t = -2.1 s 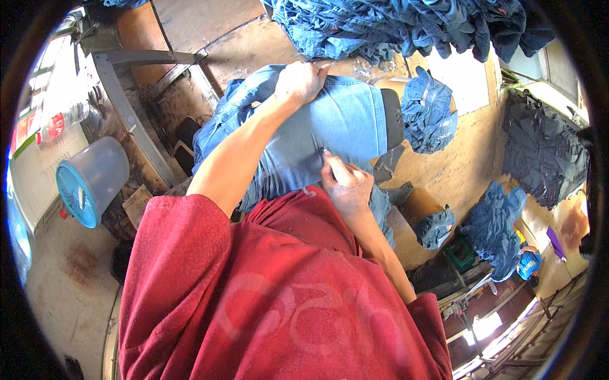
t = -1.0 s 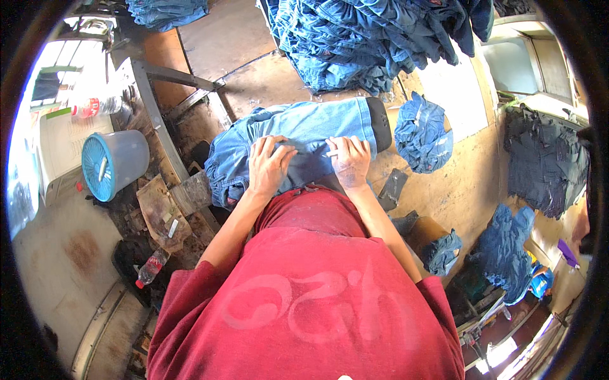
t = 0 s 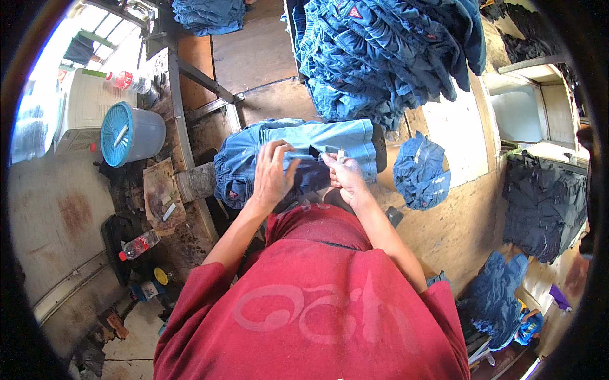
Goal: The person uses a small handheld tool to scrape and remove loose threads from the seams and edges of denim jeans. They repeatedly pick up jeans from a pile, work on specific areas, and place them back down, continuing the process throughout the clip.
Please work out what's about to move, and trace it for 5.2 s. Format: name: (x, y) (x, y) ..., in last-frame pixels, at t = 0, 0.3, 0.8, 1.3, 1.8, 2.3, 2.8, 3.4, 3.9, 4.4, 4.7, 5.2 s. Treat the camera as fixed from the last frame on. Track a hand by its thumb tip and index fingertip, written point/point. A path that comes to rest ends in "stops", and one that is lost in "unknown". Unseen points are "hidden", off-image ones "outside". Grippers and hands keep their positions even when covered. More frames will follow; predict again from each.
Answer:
small white-handled blade tool: (337, 156) (333, 156) (337, 162) (338, 164) (337, 166) (338, 165) (340, 165) (341, 168) (339, 167) (340, 168) (317, 174) (322, 169)
left hand: (297, 161)/(293, 150) (315, 170)/(316, 149) (311, 161)/(310, 169) (311, 165)/(309, 172) (313, 166)/(308, 173) (316, 167)/(310, 172) (305, 167)/(302, 174) (313, 168)/(306, 175) (315, 170)/(309, 176) (291, 175)/(307, 147) (291, 177)/(317, 148) (290, 176)/(321, 151)
right hand: (323, 156)/(325, 157) (320, 152)/(321, 158) (327, 156)/(334, 170) (329, 160)/(335, 174) (328, 162)/(334, 172) (327, 163)/(333, 169) (329, 163)/(335, 171) (329, 164)/(336, 172) (329, 164)/(336, 173) (342, 174)/(345, 169) (318, 178)/(325, 174) (313, 181)/(317, 178)

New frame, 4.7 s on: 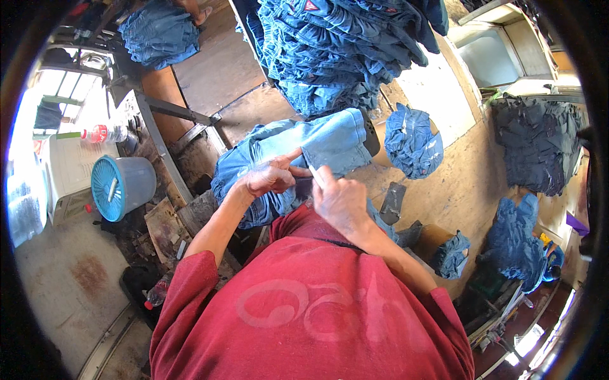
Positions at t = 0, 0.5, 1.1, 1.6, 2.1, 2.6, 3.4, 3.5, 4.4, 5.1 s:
light blue denim shorts: (285, 159) (288, 161) (289, 160) (288, 166) (266, 161) (302, 143) (501, 20) outside outside outside
small white-handled blade tool: (315, 174) (319, 168) (319, 152) (391, 126) (358, 151) (398, 139) (529, 204) (509, 193) (448, 174) (407, 155)
left hand: (290, 184)/(307, 148) (289, 183)/(313, 150) (289, 183)/(309, 150) (207, 149)/(193, 157) (220, 190)/(223, 187) (260, 147)/(253, 133) unknown
right hand: (317, 178)/(323, 172) (313, 182)/(317, 178) (328, 148)/(332, 148) (384, 122)/(388, 125) (359, 152)/(364, 152) (390, 135)/(391, 140) (533, 198)/(530, 186) (518, 186)/(514, 176) (444, 167)/(438, 168) (407, 164)/(410, 156)

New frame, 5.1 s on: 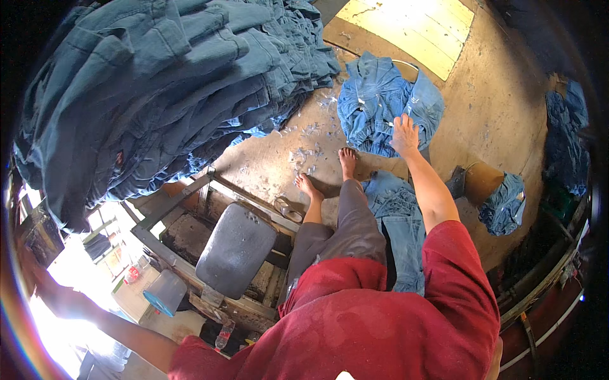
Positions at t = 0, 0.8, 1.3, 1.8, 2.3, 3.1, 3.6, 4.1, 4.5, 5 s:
light blue denim shorts: (128, 85) (128, 85) (128, 85) (128, 85) (128, 85) (85, 124) (79, 159) (95, 209) stops
blue denim shorts with elastic waistband: (388, 106) (371, 113) (260, 215) (236, 229) (235, 239) (235, 239) (235, 239) (235, 239) (246, 227) (234, 248)
small white-handled blade tool: (392, 124) (399, 185) (277, 279) (239, 245) hidden hidden hidden (298, 166) (268, 138) (374, 133)
left hand: (69, 246)/(58, 241) (328, 129)/(357, 129) (230, 243)/(238, 233) (210, 270)/(216, 268) unknown
right hand: (396, 135)/(396, 123) (371, 190)/(391, 180) (279, 287)/(277, 276) (230, 257)/(236, 228) unknown

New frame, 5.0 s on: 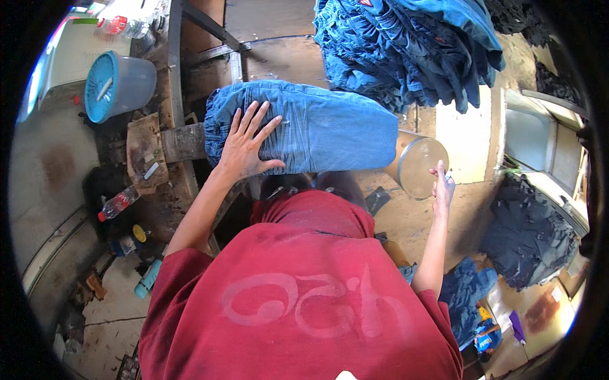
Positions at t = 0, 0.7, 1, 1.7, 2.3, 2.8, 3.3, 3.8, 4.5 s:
blue denim shorts with elastic waistband: (300, 128) (310, 134) (312, 133) (312, 125) (311, 128) stops
small white-handled blade tool: (449, 178) (403, 173) (422, 172) (320, 110) (318, 155) (325, 136) (321, 112) (323, 113) (323, 123)
left hand: (284, 160)/(280, 114) (313, 108)/(304, 107) (326, 102)/(311, 88) (325, 99)/(314, 95) (326, 97)/(316, 93) (326, 99)/(310, 96) (328, 98)/(315, 95) (328, 98)/(318, 95) (324, 100)/(314, 97)
right hand: (438, 161)/(433, 169) (392, 155)/(392, 166) (411, 158)/(415, 164) (319, 118)/(322, 111) (318, 158)/(320, 151) (318, 139)/(326, 134) (322, 121)/(322, 113) (323, 123)/(325, 117) (323, 133)/(324, 125)

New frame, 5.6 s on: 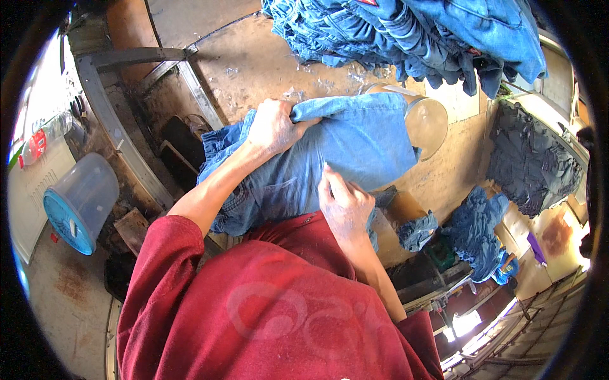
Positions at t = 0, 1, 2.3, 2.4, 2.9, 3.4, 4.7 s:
small white-handled blade tool: (325, 166) (330, 165) (335, 166) (333, 164) (358, 168) (345, 178) (353, 160)
left hand: (316, 121)/(297, 120) (318, 119)/(300, 118) (310, 186)/(313, 172) (307, 182)/(308, 170) (307, 178)/(306, 170) (293, 174)/(286, 172) (300, 173)/(293, 169)
right hand: (329, 173)/(328, 170) (331, 169)/(332, 170) (332, 164)/(339, 160) (335, 161)/(342, 163) (340, 169)/(347, 160) (336, 167)/(345, 166) (332, 161)/(329, 161)

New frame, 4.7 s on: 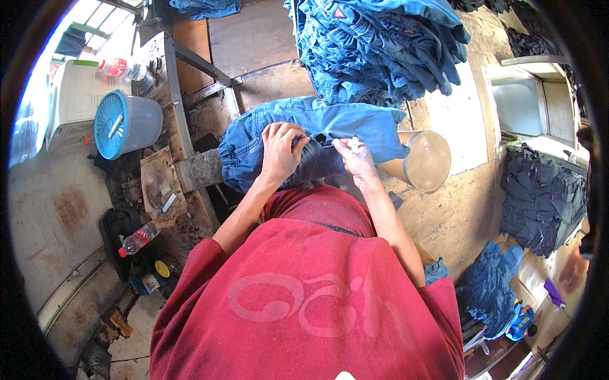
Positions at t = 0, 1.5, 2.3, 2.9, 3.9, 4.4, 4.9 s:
small white-handled blade tool: (351, 143) (350, 153) (352, 157) (351, 159) (331, 157) (321, 166) (327, 162)
left hand: (307, 140)/(302, 135) (322, 151)/(321, 159) (326, 156)/(322, 163) (327, 155)/(325, 162) (304, 172)/(316, 143) stops
right hand: (333, 141)/(332, 144) (338, 146)/(345, 161) (341, 150)/(347, 165) (341, 150)/(347, 165) (331, 169)/(337, 165) (324, 178)/(327, 174) (325, 174)/(331, 159)

